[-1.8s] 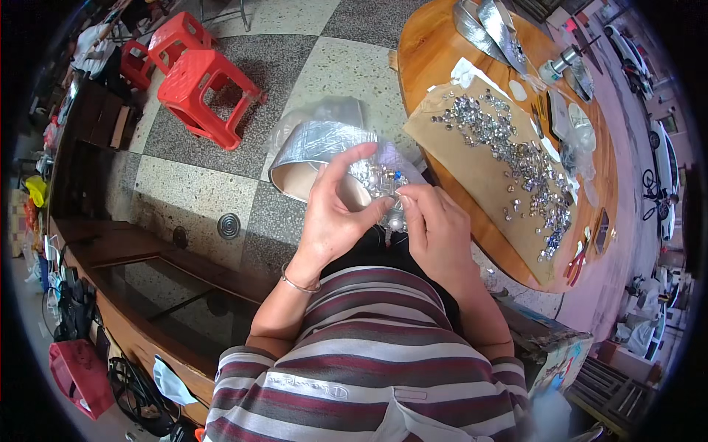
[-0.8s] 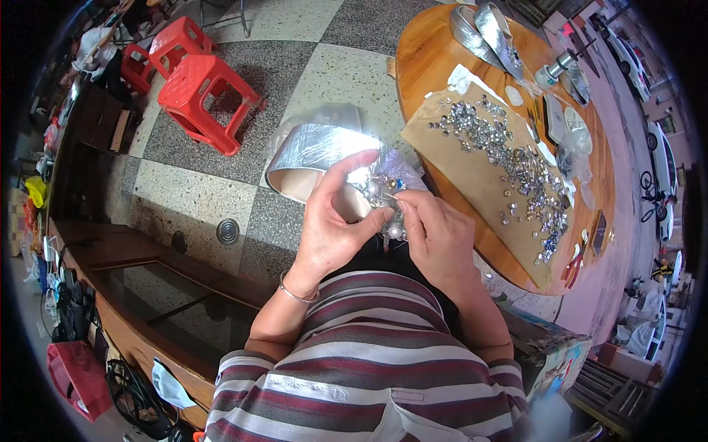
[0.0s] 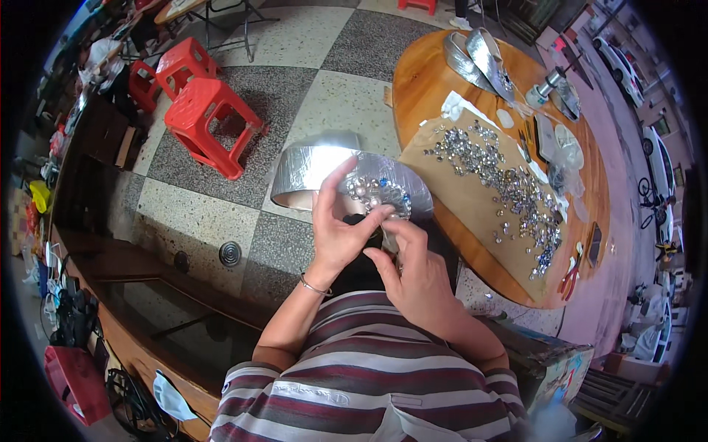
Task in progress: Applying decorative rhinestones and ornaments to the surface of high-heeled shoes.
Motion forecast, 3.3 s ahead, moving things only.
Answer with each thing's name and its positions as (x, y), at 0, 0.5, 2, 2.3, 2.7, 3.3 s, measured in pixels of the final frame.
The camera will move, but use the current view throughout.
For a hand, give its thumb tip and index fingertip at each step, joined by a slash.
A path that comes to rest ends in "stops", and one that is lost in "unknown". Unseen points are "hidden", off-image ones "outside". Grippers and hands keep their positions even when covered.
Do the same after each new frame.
silver shoe upper with beaded ornament: (360, 179) (347, 207) (364, 236) (356, 247) (293, 238) (259, 231)
sewing needle with thread: (384, 225) hidden hidden hidden hidden (602, 317)
left hand: (382, 206)/(354, 162) (279, 209)/(322, 175) (277, 221)/(368, 221) (277, 222)/(368, 231) (220, 248)/(307, 224) (258, 235)/(263, 212)
right hand: (375, 253)/(389, 224) (447, 225)/(443, 213) (501, 250)/(505, 220) (401, 263)/(389, 242) (565, 221)/(565, 220) (595, 303)/(591, 308)

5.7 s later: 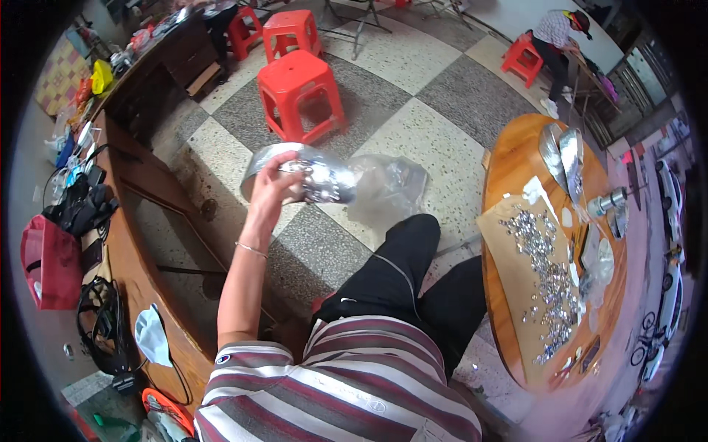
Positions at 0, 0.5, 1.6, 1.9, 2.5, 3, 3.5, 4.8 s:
silver shoe upper with beaded ornament: (310, 177) (453, 234) (471, 242) (474, 243) (476, 247) (502, 262) (522, 273) (536, 298)
sewing needle with thread: hidden (517, 266) (492, 255) (494, 255) (494, 256) (535, 267) hidden hidden
left hand: (297, 175)/(293, 157) (446, 239)/(450, 215) (481, 270)/(487, 244) (482, 268)/(488, 244) (485, 270)/(488, 244) (496, 277)/(490, 246) (513, 290)/(515, 260) (526, 314)/(533, 283)
right hand: (586, 440)/(589, 438) (517, 273)/(521, 266) (498, 267)/(500, 259) (498, 268)/(499, 261) (498, 267)/(501, 260) (534, 270)/(537, 262) (513, 301)/(518, 284) (522, 315)/(529, 303)

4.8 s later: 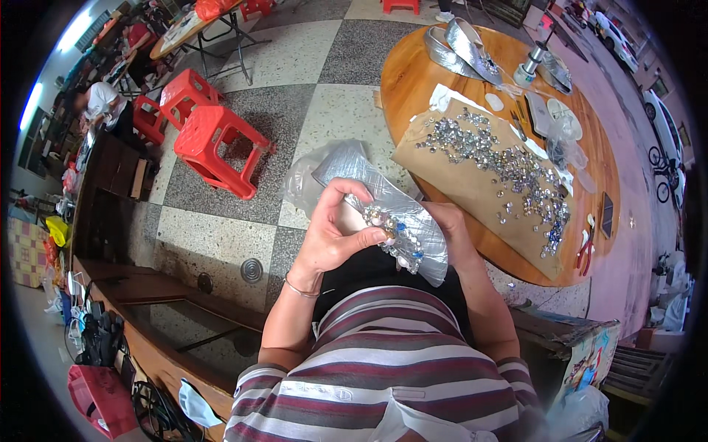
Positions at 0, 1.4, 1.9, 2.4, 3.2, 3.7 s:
silver shoe upper with beaded ornament: (387, 212) (368, 213) (368, 219) (371, 228) (355, 231) (236, 214)
left hand: (387, 237)/(366, 198) (369, 240)/(359, 218) (366, 243)/(354, 218) (364, 241)/(358, 212) (368, 245)/(364, 216) (255, 229)/(253, 213)
right hand: (408, 238)/(404, 220) (392, 249)/(391, 229) (392, 243)/(388, 231) (373, 251)/(376, 221) (400, 212)/(396, 202) unknown

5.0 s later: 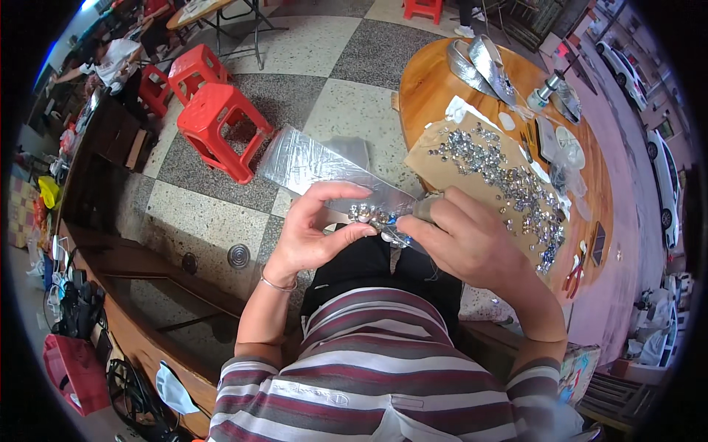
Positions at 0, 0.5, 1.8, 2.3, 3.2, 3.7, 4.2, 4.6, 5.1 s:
silver shoe upper with beaded ornament: (348, 190) (343, 191) (372, 276) (368, 263) (257, 179) (144, 193) (198, 175) (279, 172) (292, 179)
sewing needle with thread: (396, 223) (395, 229) (379, 244) (367, 249) (568, 247) (477, 224) (367, 199) (295, 186) (310, 176)
left hand: (369, 233)/(360, 194) (371, 239)/(362, 199) (369, 247)/(379, 222) (368, 240)/(370, 218) (249, 184)/(229, 171) (136, 204)/(128, 214) (178, 187)/(166, 182) (283, 187)/(259, 164) (294, 183)/(279, 164)
right hand: (422, 235)/(407, 221) (426, 247)/(407, 230) (390, 246)/(387, 243) (392, 263)/(379, 255) (560, 268)/(561, 263) (619, 361)/(626, 359) (597, 265)/(603, 254) (317, 198)/(306, 186) (329, 189)/(316, 175)

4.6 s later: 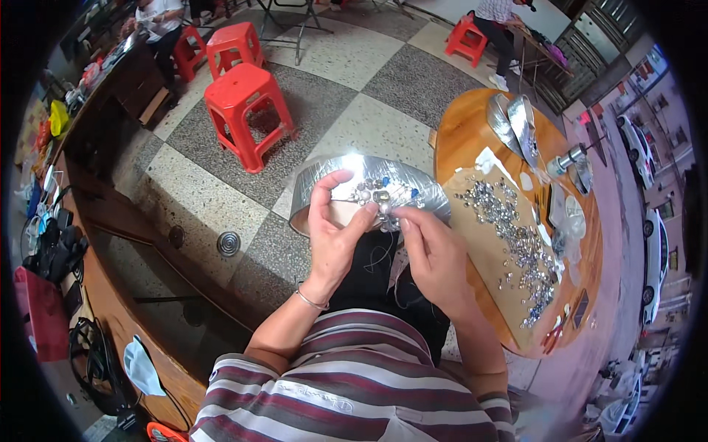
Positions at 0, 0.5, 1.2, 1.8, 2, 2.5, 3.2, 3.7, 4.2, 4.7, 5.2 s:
silver shoe upper with beaded ornament: (371, 190) (379, 201) (382, 202) (385, 204) (384, 204) (388, 205) (429, 226) (460, 252) (329, 188) (179, 166) (209, 170)
left hand: (373, 207)/(348, 175) (382, 205)/(366, 181) (381, 203)/(366, 183) (378, 206)/(367, 186) (377, 208)/(369, 187) (389, 216)/(371, 194) (409, 231)/(393, 200) (447, 257)/(442, 221) (303, 180)/(291, 139) (155, 143)/(165, 123) (191, 144)/(186, 133)
right hand: (408, 228)/(402, 214) (414, 221)/(408, 206) (412, 210)/(405, 197) (410, 221)/(405, 212) (410, 219)/(404, 211) (409, 225)/(406, 217) (476, 219)/(470, 204) (467, 248)/(452, 236) (580, 319)/(582, 312) outside (582, 441)/outside

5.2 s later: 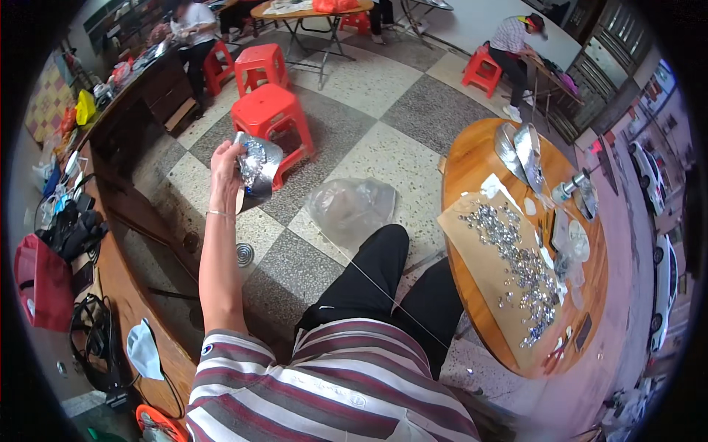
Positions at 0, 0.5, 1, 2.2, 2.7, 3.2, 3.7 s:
silver shoe upper with beaded ornament: (254, 168) (366, 189) (457, 241) (461, 247) (459, 248) (459, 260) (448, 243)
left hand: (243, 144)/(237, 136) (356, 197)/(339, 153) (455, 256)/(458, 223) (461, 266)/(467, 235) (462, 266)/(468, 237) (459, 262)/(467, 240) (456, 256)/(459, 232)
right hand: outside (604, 355)/(605, 351) (458, 271)/(463, 253) (460, 271)/(459, 254) (459, 269)/(455, 255) (465, 264)/(451, 256) (482, 254)/(492, 239)

